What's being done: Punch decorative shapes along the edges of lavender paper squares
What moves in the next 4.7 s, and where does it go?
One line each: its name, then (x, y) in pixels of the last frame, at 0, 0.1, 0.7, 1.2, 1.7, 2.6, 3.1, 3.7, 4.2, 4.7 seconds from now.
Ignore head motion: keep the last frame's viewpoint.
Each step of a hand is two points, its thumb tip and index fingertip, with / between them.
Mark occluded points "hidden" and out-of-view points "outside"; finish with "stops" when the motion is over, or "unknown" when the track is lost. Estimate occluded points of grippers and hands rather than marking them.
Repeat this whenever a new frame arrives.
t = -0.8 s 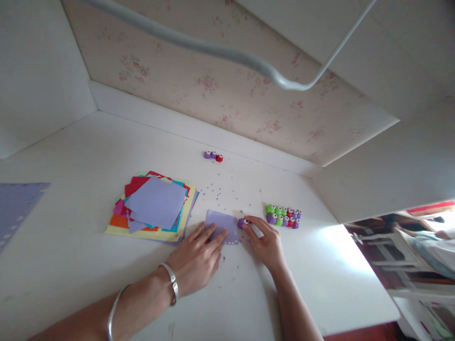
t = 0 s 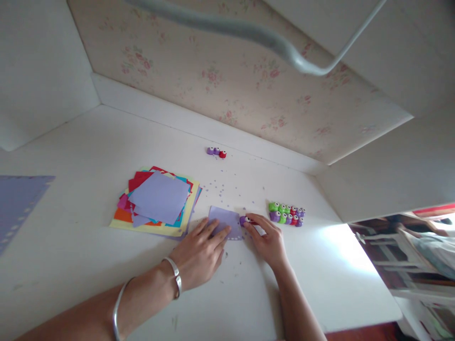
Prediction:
left hand: (224, 252)/(230, 238) (225, 252)/(230, 239) (224, 252)/(230, 240) (224, 253)/(230, 242) (224, 252)/(230, 242) (224, 257)/(242, 247) (229, 258)/(234, 245) stops

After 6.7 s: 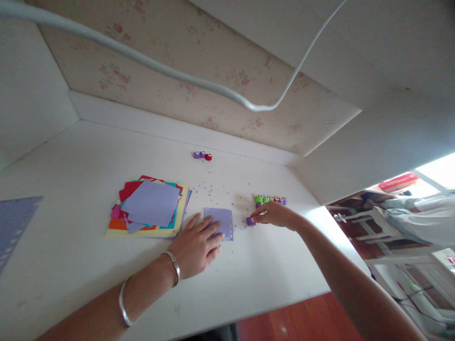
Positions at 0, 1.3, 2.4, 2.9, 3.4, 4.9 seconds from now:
purple craft punch: (250, 221) (286, 207) stops
red craft punch: (208, 157) (208, 157) (219, 174) (237, 219) (231, 219) (231, 211)
left hand: (220, 250)/(225, 238) (221, 247)/(226, 236) (217, 245)/(222, 237) (214, 242)/(215, 242) (213, 243)/(215, 241) (215, 224)/(214, 211)
right hand: (254, 220)/(251, 220) (294, 204)/(291, 204) (220, 175)/(218, 174) (240, 222)/(239, 216) (234, 222)/(230, 217) (234, 214)/(234, 207)

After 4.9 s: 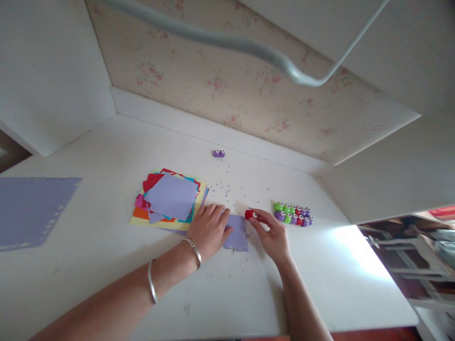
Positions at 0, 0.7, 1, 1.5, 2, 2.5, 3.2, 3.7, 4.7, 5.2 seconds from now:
red craft punch: (250, 215) (252, 217) (249, 220) (247, 221) (246, 222) (240, 224) stops
left hand: (232, 227)/(231, 213) (227, 217)/(227, 207) (226, 215)/(226, 207) (226, 215)/(227, 209) (226, 216)/(227, 209) (228, 220)/(230, 212) (244, 272)/(240, 249) stops
right hand: (252, 218)/(253, 211) (254, 221)/(253, 213) (251, 225)/(249, 216) (250, 226)/(248, 217) (248, 228)/(246, 219) (243, 229)/(240, 219) (250, 218)/(245, 217) (243, 220)/(239, 222) (242, 222)/(241, 225) (240, 224)/(243, 226)

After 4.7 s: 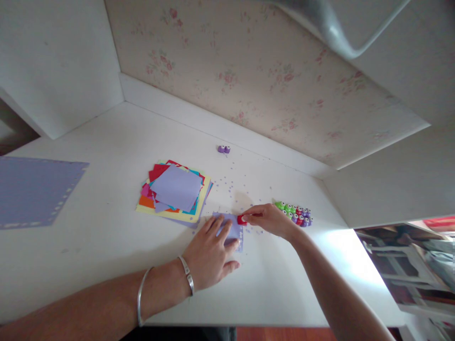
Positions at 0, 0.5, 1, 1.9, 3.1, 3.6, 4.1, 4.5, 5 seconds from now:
small lavender paper square: (229, 230) (229, 230) (230, 229) (232, 227) (231, 228) (231, 228) (228, 222) stops
red craft punch: (242, 220) (241, 220) (242, 219) (248, 221) (249, 220) (257, 220) (270, 229) (280, 233) (308, 234)
left hand: (241, 265)/(239, 241) (241, 265)/(240, 241) (241, 264)/(241, 242) (241, 264)/(241, 243) (242, 265)/(241, 243) (241, 264)/(240, 242) (235, 246)/(236, 235) stops
right hand: (245, 218)/(243, 220) (243, 219)/(245, 222) (244, 219)/(247, 222) (250, 228)/(245, 216) (253, 223)/(247, 220) (260, 221)/(256, 215) (278, 230)/(270, 220) (289, 234)/(281, 227) (318, 236)/(309, 230)

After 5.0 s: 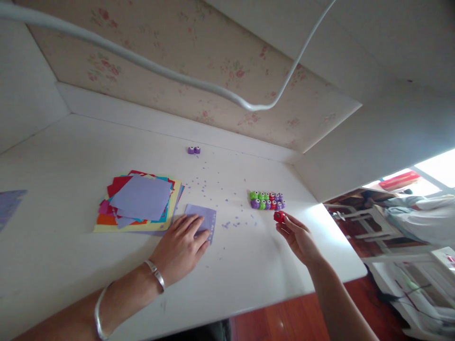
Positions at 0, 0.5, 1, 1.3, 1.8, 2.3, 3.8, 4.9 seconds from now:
small lavender paper square: (201, 221) (201, 221) (200, 221) (199, 221) (199, 223) (199, 221) (208, 222) (212, 215)
red craft punch: (279, 217) (271, 215) (256, 213) (256, 211) (255, 210) hidden hidden (259, 212)
purple craft punch: (197, 150) (197, 150) (197, 150) (197, 150) (197, 150) (197, 150) (229, 207) (228, 214)
left hand: (207, 241)/(210, 234) (207, 240)/(210, 233) (206, 240)/(208, 234) (207, 241)/(208, 234) (206, 242)/(207, 235) (206, 243)/(206, 236) (199, 241)/(201, 242) (199, 230)/(211, 225)
right hand: (285, 217)/(279, 213) (273, 214)/(272, 211) (257, 212)/(259, 206) (256, 213)/(255, 210) (257, 214)/(254, 211) unknown

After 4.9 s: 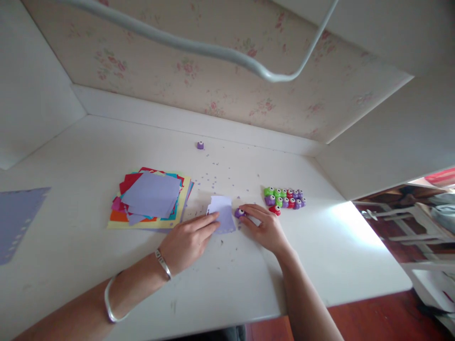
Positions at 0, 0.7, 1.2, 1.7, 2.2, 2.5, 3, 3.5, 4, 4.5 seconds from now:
purple craft punch: (240, 213) (238, 215) (239, 215) (235, 218) (232, 219) stops
left hand: (208, 230)/(221, 225) (209, 229)/(221, 224) (208, 228)/(220, 223) (207, 229)/(220, 224) (215, 233)/(222, 228) (217, 235)/(223, 228) stops
right hand: (243, 217)/(238, 209) (243, 218)/(238, 209) (244, 219)/(239, 210) (240, 222)/(235, 212) (242, 217)/(237, 211) (234, 218)/(230, 215) (232, 218)/(227, 218) stops

